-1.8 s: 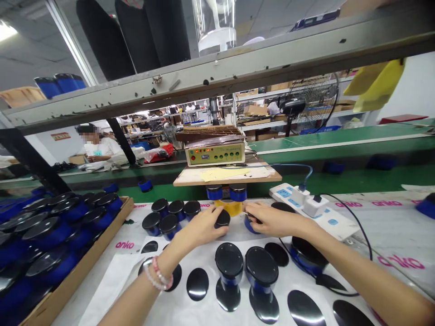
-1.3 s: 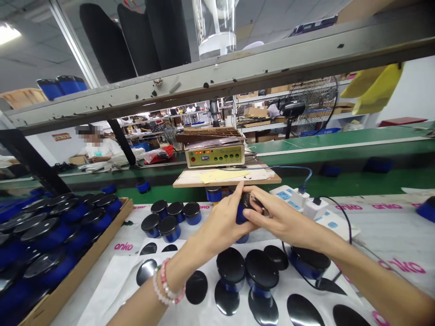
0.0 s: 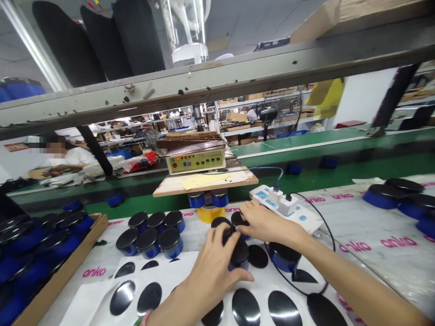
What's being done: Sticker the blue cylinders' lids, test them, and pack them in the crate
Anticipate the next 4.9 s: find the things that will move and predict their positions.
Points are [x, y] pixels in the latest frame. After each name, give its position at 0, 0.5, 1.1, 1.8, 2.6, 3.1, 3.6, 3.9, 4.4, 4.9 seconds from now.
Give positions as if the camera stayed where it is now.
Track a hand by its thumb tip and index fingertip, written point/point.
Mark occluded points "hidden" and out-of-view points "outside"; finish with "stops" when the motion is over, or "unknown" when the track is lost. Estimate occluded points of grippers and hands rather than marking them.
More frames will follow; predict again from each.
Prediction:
blue cylinder with black lid: hidden [420, 184] [420, 184] [238, 285] [171, 314] [184, 280] [185, 282] [181, 275] [182, 294] [186, 288]
black test cable with plug: [333, 249] [314, 226] [360, 252] [320, 215] [298, 227] [301, 228] [301, 232] [302, 231] [290, 235] [288, 236]
left hand: [244, 265]/[236, 231] [226, 226]/[221, 216] [228, 228]/[228, 224] unknown
right hand: [241, 224]/[243, 219] [314, 159]/[323, 164] [350, 173]/[352, 171] [264, 289]/[258, 250] [224, 289]/[234, 308] [218, 270]/[221, 280] [214, 272]/[216, 286] [213, 269]/[216, 285] [218, 290]/[194, 246] [210, 282]/[192, 245]

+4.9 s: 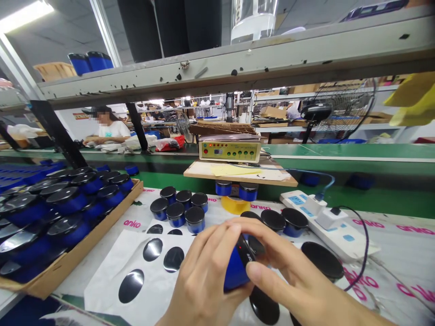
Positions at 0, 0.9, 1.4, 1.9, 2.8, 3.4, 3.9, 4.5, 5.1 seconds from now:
blue cylinder with black lid: [250, 219] [250, 219] [250, 219] [250, 219] [250, 219] [250, 219] [252, 224] [246, 214] [245, 204]
blue cylinder with black lid: [241, 260] [221, 252] [250, 277] [237, 239] [272, 237] [227, 206] [218, 212] stops
black test cable with plug: [367, 249] [371, 248] [371, 244] [418, 295] [380, 252] [374, 267] [396, 267] [386, 257] [393, 263]
left hand: [246, 262]/[240, 227] [241, 259]/[216, 215] [276, 325]/[241, 242] [240, 247]/[234, 221] [290, 265]/[271, 205] [233, 217]/[229, 194] [250, 238]/[253, 211] [254, 227]/[250, 203] [253, 215]/[243, 190]
right hand: [249, 264]/[232, 226] [252, 257]/[237, 223] [283, 304]/[295, 323] [385, 201]/[409, 229] [275, 241]/[285, 232] [274, 199]/[278, 194] [273, 231]/[269, 226] [280, 225]/[281, 218] [269, 232]/[274, 221]

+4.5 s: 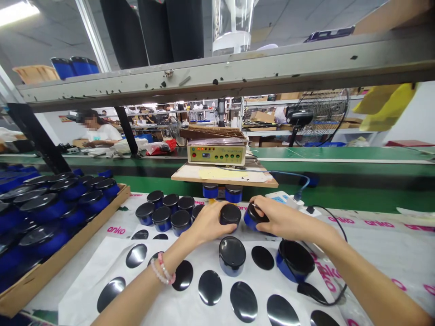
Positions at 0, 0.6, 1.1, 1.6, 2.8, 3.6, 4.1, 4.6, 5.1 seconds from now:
blue cylinder with black lid: [256, 216] [250, 223] [250, 208] [253, 218] stops
blue cylinder with black lid: [230, 216] [227, 206] [219, 207] [229, 217] [238, 230] stops
blue cylinder with black lid: [232, 255] [232, 255] [232, 255] [232, 255] [232, 255] [233, 256] [233, 256] [262, 275] [263, 259]
blue cylinder with black lid: [295, 260] [295, 260] [295, 260] [295, 260] [302, 255] [230, 235] [198, 231] [196, 236] [196, 236]
blue cylinder with black lid: hidden hidden hidden [272, 221] [282, 227] stops
black test cable with plug: [345, 249] [352, 254] [348, 248] [348, 243] hidden [325, 244] [324, 242] [328, 243] [328, 242]
left hand: [237, 228]/[234, 205] [234, 216]/[226, 192] [226, 217]/[219, 191] [236, 226]/[229, 203] [312, 283]/[300, 240] [228, 246]/[233, 204] [198, 242]/[199, 219] [224, 259]/[231, 253] [227, 325]/[226, 266]
right hand: [260, 224]/[260, 218] [250, 232]/[255, 221] [255, 220]/[246, 206] [263, 226]/[266, 218] unknown

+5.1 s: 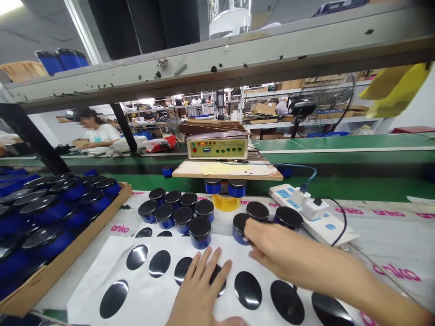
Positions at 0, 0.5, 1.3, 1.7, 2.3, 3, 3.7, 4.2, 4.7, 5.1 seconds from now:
blue cylinder with black lid: [258, 213] [258, 213] [258, 213] [258, 213] [258, 213] [258, 213] [259, 208] [265, 200] [229, 207] [226, 218]
blue cylinder with black lid: [243, 228] [243, 228] [243, 228] [243, 228] [243, 228] [253, 235] stops
blue cylinder with black lid: [269, 253] [270, 239] [270, 239] [270, 239] [270, 239] [282, 241] [286, 246] stops
blue cylinder with black lid: [288, 220] [288, 220] [288, 220] [288, 220] [288, 220] [288, 220] [286, 220] [273, 216] [260, 213] [260, 213]
black test cable with plug: [340, 235] [330, 239] [334, 245] [335, 250] [335, 272] [380, 264] [375, 271] [351, 269] [331, 270] [358, 306]
white sheet of black round stickers: [211, 290] [203, 292] [205, 299] [207, 296] [206, 289] [205, 282] stops
left hand: [235, 318]/[232, 261] [187, 275]/[182, 243] [200, 281]/[193, 239] [198, 274]/[190, 245] [197, 264]/[201, 243] [259, 257]/[256, 217] [267, 214]/[264, 198] [281, 221]/[270, 171] [232, 218]/[233, 193] [235, 238]/[242, 211]
right hand: [256, 250]/[252, 250] [221, 303]/[225, 273] [210, 285]/[224, 261] [207, 248]/[215, 242] [266, 192]/[280, 199] [284, 248]/[288, 245] [269, 216]/[271, 211] [265, 194]/[273, 198] [309, 223]/[323, 230] [344, 254]/[349, 254]

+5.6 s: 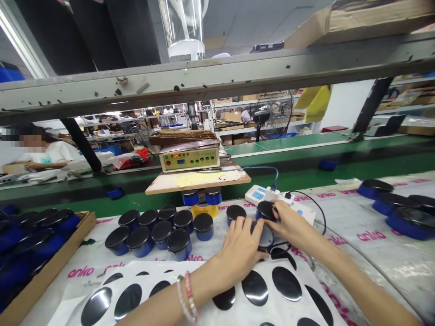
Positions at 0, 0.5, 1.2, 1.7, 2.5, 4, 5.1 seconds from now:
blue cylinder with black lid: [262, 236] [257, 237] [257, 237] [257, 237] [258, 234] [199, 248] [199, 250]
blue cylinder with black lid: [267, 213] [265, 213] [257, 215] [258, 219] [269, 205] [263, 233] [276, 227]
blue cylinder with black lid: [236, 216] [237, 218] [239, 219] [242, 216] [249, 212] stops
black test cable with plug: [324, 231] [311, 234] [312, 224] [313, 221] [317, 221] [320, 228] [328, 228]
left hand: [267, 260]/[264, 221] [243, 228]/[231, 203] [246, 228]/[237, 207] [241, 231]/[241, 210] [253, 247]/[254, 220] [198, 257]/[197, 232] unknown
right hand: [266, 220]/[274, 220] [260, 202]/[268, 203] [247, 224]/[260, 226] [249, 220]/[269, 227] [266, 211]/[277, 209] [260, 236]/[269, 232] [265, 217]/[272, 217]

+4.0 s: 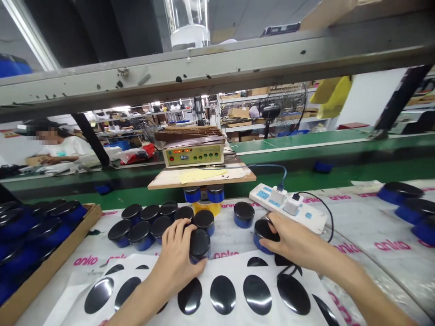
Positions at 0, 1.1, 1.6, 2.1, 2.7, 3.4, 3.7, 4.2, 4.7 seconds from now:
blue cylinder with black lid: [266, 235] [277, 230] [276, 229] [274, 230] [273, 228] [286, 223] stops
blue cylinder with black lid: [244, 215] [244, 215] [244, 215] [244, 215] [244, 215] [239, 229] [240, 230] [244, 212] [221, 221]
black test cable with plug: [332, 234] [342, 234] [341, 241] [340, 240] [333, 232] [325, 234] [326, 233] [329, 239] [307, 258]
right hand: [263, 237]/[273, 233] [269, 218]/[278, 218] [265, 214]/[276, 216] [267, 226]/[276, 226] [272, 230]/[278, 228] [244, 230]/[235, 214] [239, 221]/[240, 217] [237, 207]/[243, 207] [278, 200]/[291, 206]

